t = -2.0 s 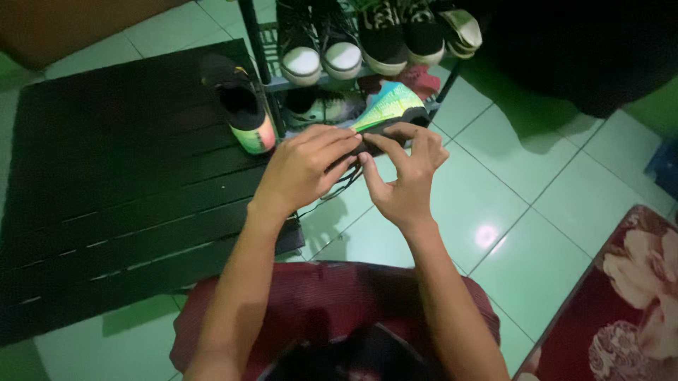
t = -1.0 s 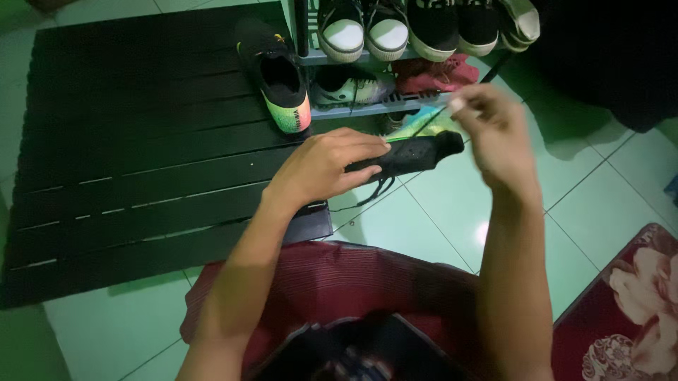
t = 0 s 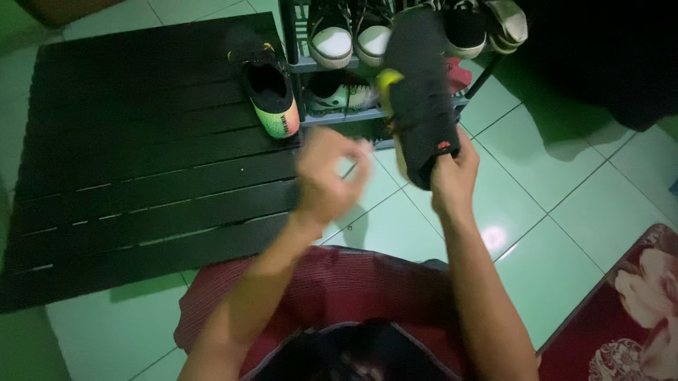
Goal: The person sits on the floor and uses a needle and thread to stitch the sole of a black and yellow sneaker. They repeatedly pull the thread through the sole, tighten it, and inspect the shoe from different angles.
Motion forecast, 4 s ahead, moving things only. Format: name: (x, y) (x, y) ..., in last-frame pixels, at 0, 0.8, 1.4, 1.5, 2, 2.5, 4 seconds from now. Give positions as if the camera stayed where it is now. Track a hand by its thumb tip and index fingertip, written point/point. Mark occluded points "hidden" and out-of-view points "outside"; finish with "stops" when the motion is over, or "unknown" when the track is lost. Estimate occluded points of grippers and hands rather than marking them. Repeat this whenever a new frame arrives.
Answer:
black and yellow sneaker: (418, 97) (445, 91) (438, 73) (434, 75) (403, 69) (402, 93) (391, 76)
black shoelace: (422, 111) (436, 121) (427, 116) (426, 106) (397, 105) (401, 109) (385, 112)
left hand: (372, 148)/(363, 150) (389, 147)/(402, 145) (378, 140)/(397, 123) (378, 145)/(398, 120) (338, 118)/(337, 134) (354, 130)/(350, 152) (327, 112)/(337, 112)
right hand: (439, 145)/(435, 122) (412, 158)/(439, 141) (392, 159)/(429, 129) (390, 157)/(425, 129) (406, 145)/(400, 136) (394, 134)/(398, 143) (386, 131)/(390, 132)

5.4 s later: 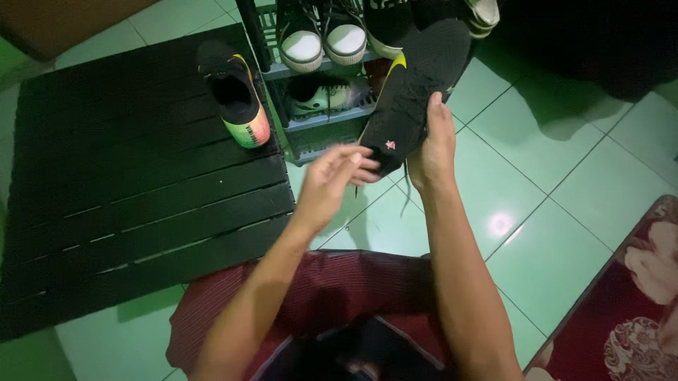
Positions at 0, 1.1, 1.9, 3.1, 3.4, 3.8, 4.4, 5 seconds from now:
black and yellow sneaker: (415, 95) (340, 94) (353, 87) (364, 75) (380, 84) (420, 74) (424, 94) (404, 105)
black shoelace: (410, 116) (349, 115) (351, 108) (360, 100) (381, 101) (412, 94) (403, 119) (399, 128)
left hand: (358, 162)/(366, 147) (337, 153)/(304, 103) (333, 137)/(318, 101) (321, 134)/(319, 93) (358, 152)/(335, 115) (375, 154)/(370, 135) (360, 139)/(360, 127) (339, 135)/(370, 119)
right hand: (438, 96)/(415, 94) (358, 153)/(363, 105) (363, 145)/(378, 116) (369, 140)/(380, 114) (382, 142)/(392, 119) (394, 142)/(424, 106) (449, 119)/(438, 86) (456, 105)/(414, 80)

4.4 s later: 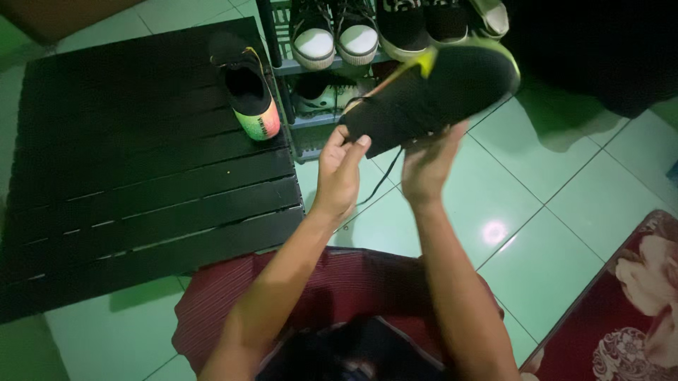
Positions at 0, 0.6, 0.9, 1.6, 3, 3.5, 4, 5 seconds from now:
black and yellow sneaker: (429, 97) (410, 108) (396, 111) (388, 103) (181, 62) (113, 79) (122, 79) (270, 104)
black shoelace: (408, 122) (404, 130) (394, 125) (387, 119) (292, 130) (323, 120) (368, 117) (296, 155)
left hand: (365, 141)/(365, 129) (344, 136)/(375, 121) (324, 135)/(353, 117) (304, 129)/(330, 127) (117, 136)/(148, 123) (47, 141)/(101, 114) (55, 130)/(110, 110) (230, 143)/(229, 165)
right hand: (454, 123)/(443, 90) (461, 109)/(420, 83) (445, 105)/(398, 87) (436, 92)/(392, 84) (316, 140)/(317, 140) (402, 136)/(401, 139) (483, 137)/(488, 150) (338, 152)/(338, 140)

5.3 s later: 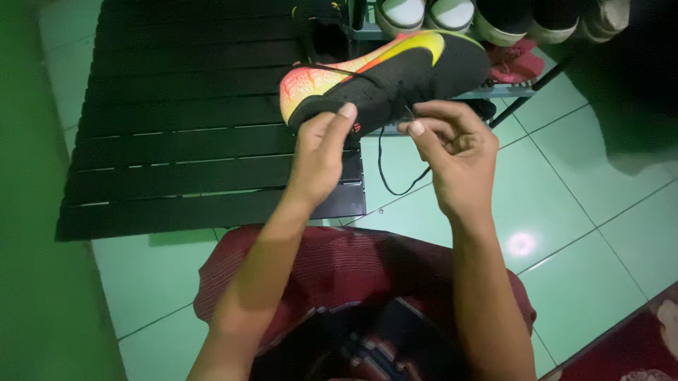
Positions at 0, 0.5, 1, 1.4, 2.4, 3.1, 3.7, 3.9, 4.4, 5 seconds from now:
black and yellow sneaker: (383, 83) (398, 92) (381, 96) (398, 95) (402, 100) (386, 105) (384, 104) (382, 108) (380, 112) (374, 116)
black shoelace: (387, 132) (399, 124) (389, 123) (390, 118) (386, 120) (384, 123) (380, 123) (380, 124) (381, 125) (376, 129)
left hand: (346, 113)/(349, 142) (376, 132)/(366, 161) (380, 139)/(374, 161) (364, 129)/(364, 145) (349, 122)/(367, 118) (357, 126)/(369, 131) (362, 125)/(370, 132) (363, 127)/(369, 140) (360, 129)/(368, 138) (358, 132)/(359, 130)
right hand: (414, 127)/(420, 112) (405, 123)/(405, 123) (396, 125)/(396, 128) (392, 126)/(389, 126) (385, 129)/(382, 130) (384, 130)/(382, 128) (381, 130)/(381, 128) (381, 130)/(380, 128) (382, 132)/(381, 130) (379, 135)/(376, 136)

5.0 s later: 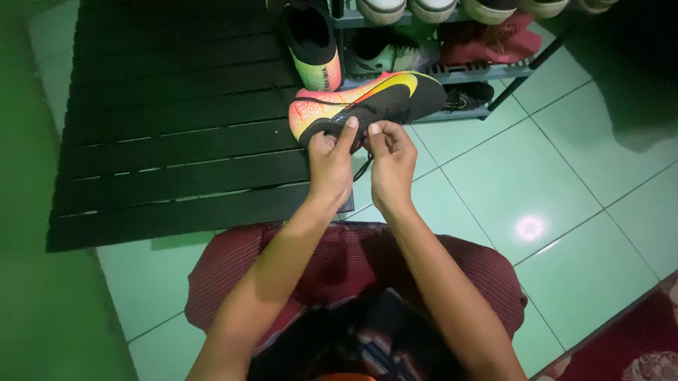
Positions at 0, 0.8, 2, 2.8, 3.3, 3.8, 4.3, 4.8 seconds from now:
black and yellow sneaker: (368, 108) (375, 106) (402, 102) (445, 105) (437, 113) (450, 111) (458, 107) (446, 115)
black shoelace: (371, 122) (372, 122) (393, 124) (400, 129) (395, 140) (380, 144) (340, 125) (358, 153)
left hand: (352, 125)/(353, 123) (357, 121)/(354, 120) (359, 122)/(372, 112) (392, 148)/(392, 135) (387, 161)/(384, 152) (360, 158)/(355, 150) (232, 130)/(234, 130) (260, 137)/(251, 118)
right hand: (373, 127)/(371, 128) (374, 129)/(373, 127) (452, 103)/(446, 89) (476, 85)/(473, 73) (460, 86)/(454, 80) (486, 79)/(478, 78) (496, 77)/(495, 67) (478, 82)/(480, 67)

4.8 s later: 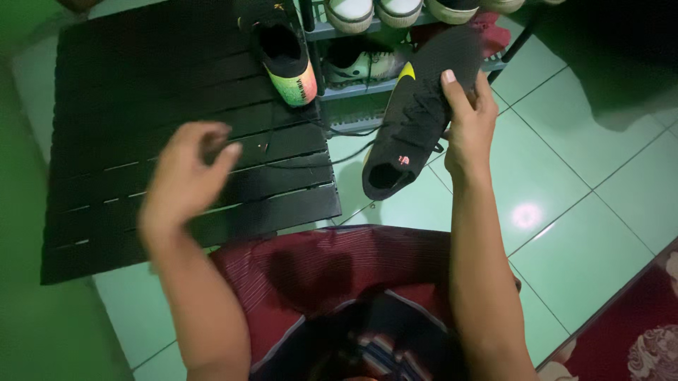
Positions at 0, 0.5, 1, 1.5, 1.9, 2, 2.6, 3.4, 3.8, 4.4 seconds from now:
black and yellow sneaker: (422, 111) (411, 120) (412, 119) (418, 110) (430, 96) (430, 95) (410, 97) (391, 81) (375, 70) (372, 73)
black shoelace: (339, 157) (366, 149) (350, 155) (357, 140) (369, 127) (370, 126) (366, 118) (363, 104) (354, 96) (354, 95)
left hand: (237, 150)/(227, 131) (368, 160)/(365, 152) (340, 169)/(337, 167) (363, 187)/(359, 179) (407, 189)/(394, 169) (380, 166)/(385, 164) (333, 139)/(359, 126) (285, 134)/(352, 137) (279, 129)/(332, 151) (268, 127)/(316, 147)
right hand: (448, 76)/(450, 61) (433, 84)/(434, 68) (436, 80)/(436, 64) (445, 76)/(452, 56) (465, 75)/(476, 55) (465, 76)/(477, 58) (444, 82)/(457, 58) (406, 115)/(431, 67) (359, 152)/(370, 99) (391, 130)/(397, 83)

